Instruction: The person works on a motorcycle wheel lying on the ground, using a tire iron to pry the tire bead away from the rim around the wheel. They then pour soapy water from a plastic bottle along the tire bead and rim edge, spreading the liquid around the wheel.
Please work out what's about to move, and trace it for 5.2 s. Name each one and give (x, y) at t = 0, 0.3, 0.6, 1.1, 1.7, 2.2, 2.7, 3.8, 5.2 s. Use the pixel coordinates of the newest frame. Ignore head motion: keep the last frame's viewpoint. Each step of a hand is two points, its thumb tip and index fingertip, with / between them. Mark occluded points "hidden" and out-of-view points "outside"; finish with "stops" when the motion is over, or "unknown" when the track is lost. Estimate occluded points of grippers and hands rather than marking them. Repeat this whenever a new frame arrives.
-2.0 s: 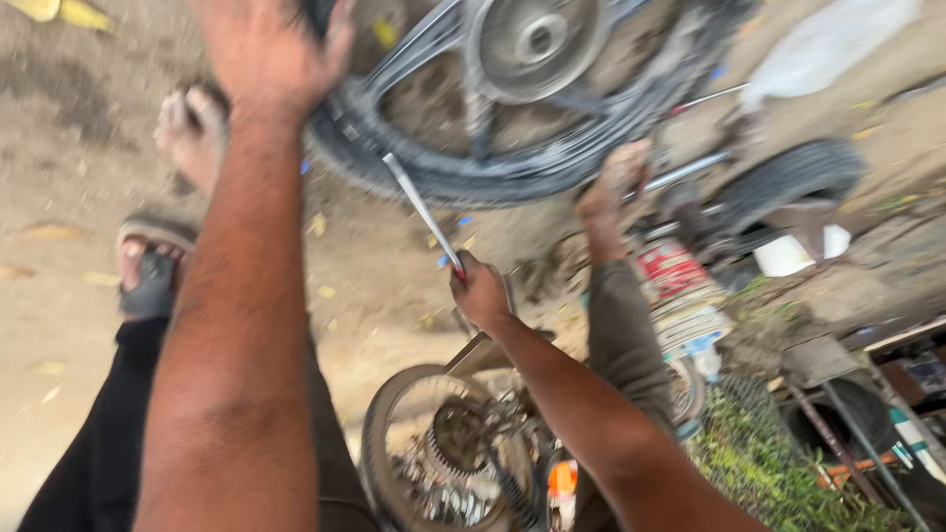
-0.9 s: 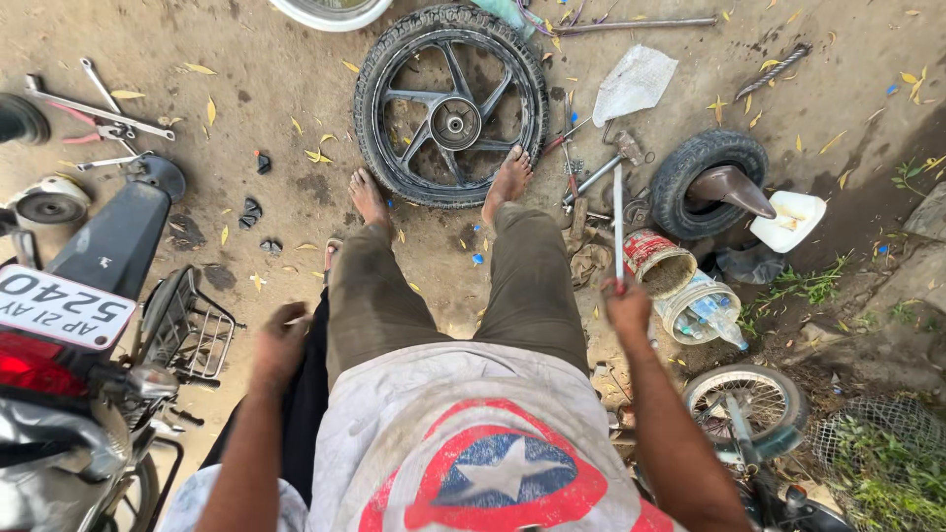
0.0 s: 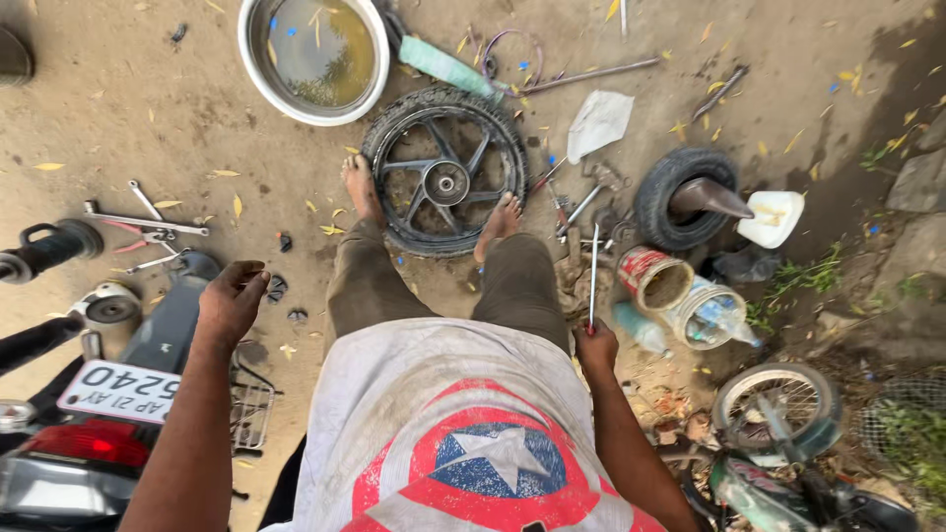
red-handled tire iron: (593, 284) (708, 224) (699, 257) (572, 239) (655, 281) (608, 258) (614, 280) (592, 282) (425, 171)
left hand: (260, 277)/(254, 269) (339, 287)/(329, 271) (315, 230)/(304, 217) (203, 148)/(193, 146) (352, 311)/(340, 298) (272, 311)/(269, 305) (299, 316)/(295, 314) (257, 275)/(249, 271) (491, 313)/(490, 310)
right hand: (574, 326)/(579, 328) (671, 266)/(675, 263) (651, 276)/(654, 277) (549, 281)/(553, 281) (642, 324)/(645, 323) (592, 309)/(593, 302) (604, 325)/(611, 329) (585, 326)/(593, 323) unknown

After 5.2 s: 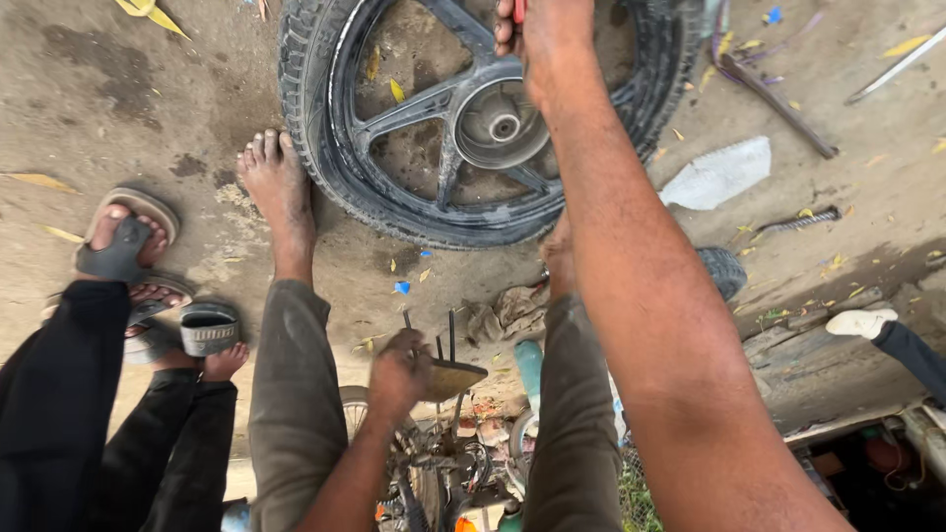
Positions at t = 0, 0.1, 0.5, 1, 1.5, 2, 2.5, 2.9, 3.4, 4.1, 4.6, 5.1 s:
red-handled tire iron: (522, 69) (504, 17) (521, 85) (492, 125) (470, 154) (464, 193) (472, 190) (471, 229) (384, 274) (409, 255) (486, 215) (485, 188)
left hand: (423, 351)/(419, 338) (452, 350)/(450, 339) (449, 334)/(446, 325) (452, 342)/(449, 333) (454, 271)/(449, 271) (424, 179)/(438, 181) (435, 180)/(431, 177) (444, 199)/(434, 196) (401, 257)/(389, 249) (421, 258)/(399, 268) (466, 200)/(470, 208) (443, 191)/(454, 197)

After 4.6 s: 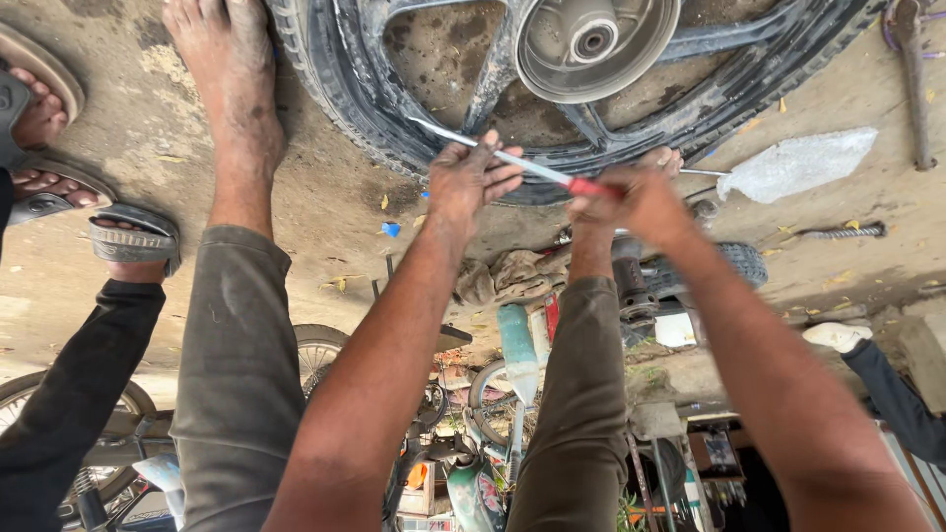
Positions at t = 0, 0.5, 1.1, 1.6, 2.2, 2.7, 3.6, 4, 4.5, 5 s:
red-handled tire iron: (514, 160) (520, 122) (513, 175) (434, 226) (369, 198) (451, 208) (641, 183) (600, 223) (749, 193) (620, 226)
left hand: (494, 134)/(496, 146) (466, 116)/(478, 127) (486, 134)/(485, 133) (436, 182)/(438, 177) (375, 209)/(374, 190) (409, 234)/(393, 225) (655, 434)/(660, 394) (729, 468)/(718, 439) (788, 503)/(826, 472) (726, 462)/(738, 431)
right hand: (582, 212)/(598, 199) (574, 134)/(594, 101) (557, 220)/(574, 213) (445, 301)/(440, 287) (308, 257)/(314, 262) (466, 249)/(476, 257) (542, 267)/(539, 264) (549, 258)/(543, 255) (666, 253)/(654, 252) (566, 267)/(559, 264)

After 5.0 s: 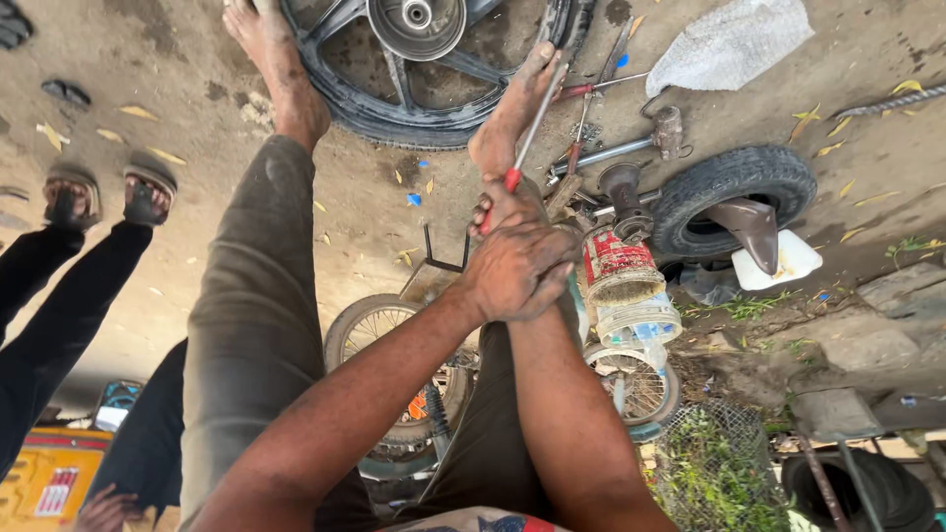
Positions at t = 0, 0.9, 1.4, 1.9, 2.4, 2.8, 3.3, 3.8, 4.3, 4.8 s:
red-handled tire iron: (528, 140) (454, 138) (488, 154) (493, 94) (490, 87) (461, 108) (452, 156) (435, 211) (481, 182) (588, 90)
left hand: (564, 276)/(569, 250) (446, 181)/(434, 154) (491, 161)/(487, 137) (500, 100)/(489, 95) (480, 99)/(479, 95) (443, 115)/(432, 102) (443, 130)/(446, 137) (438, 213)/(435, 197) (446, 203)/(438, 189) (489, 228)/(485, 219)
right hand: (488, 180)/(491, 182) (465, 205)/(469, 195) (511, 171)/(513, 152) (537, 71)/(545, 61) (542, 17)/(543, 24) (503, 83)/(513, 83) (465, 166)/(467, 173) (428, 267)/(434, 261) (517, 193)/(526, 196) (574, 179)/(594, 134)

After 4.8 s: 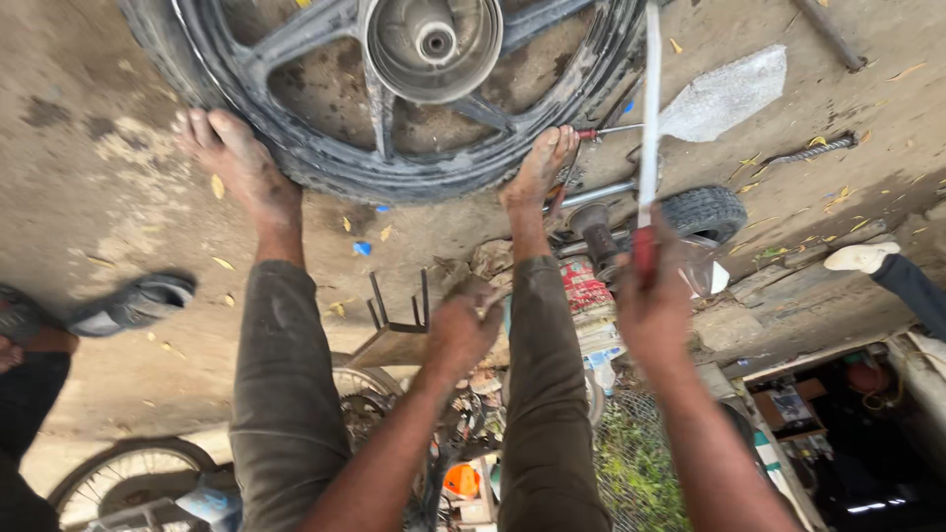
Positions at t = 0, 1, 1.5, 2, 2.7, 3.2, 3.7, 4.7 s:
red-handled tire iron: (649, 155) (692, 112) (707, 138) (731, 127) (718, 124) (738, 140) (746, 119) (698, 59)
left hand: (496, 297)/(489, 285) (494, 305)/(480, 287) (423, 320)/(416, 301) (447, 305)/(441, 287) (417, 297)/(407, 270) (432, 298)/(418, 272) (488, 282)/(481, 258) (456, 256)/(447, 240)
right hand: (627, 254)/(658, 206) (702, 171)/(707, 138) (704, 145)/(716, 146) (725, 121)/(733, 120) (715, 127)/(718, 127) (723, 105)/(725, 126) (725, 89)/(728, 110) (723, 92)/(722, 92)

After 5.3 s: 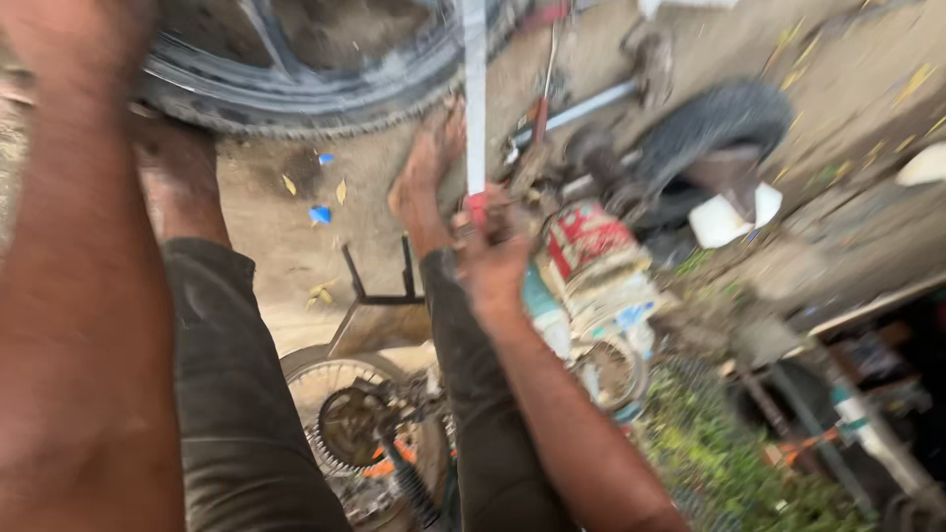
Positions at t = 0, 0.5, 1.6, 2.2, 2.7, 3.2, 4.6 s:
red-handled tire iron: (476, 118) (510, 82) (483, 147) (505, 129) stops
motorcycle alloy wheel with tire: (281, 30) outside (322, 4) (356, 33) (347, 57) (343, 49) (298, 74)
left hand: (155, 16)/outside (227, 60)/(131, 17) (248, 85)/(210, 58) (257, 83)/(254, 65) (251, 77)/(232, 65) (249, 85)/(222, 64) (258, 88)/(256, 103)
right hand: (461, 219)/(478, 192) (484, 134)/(498, 99) (443, 224)/(468, 199) (516, 123)/(519, 116) unknown

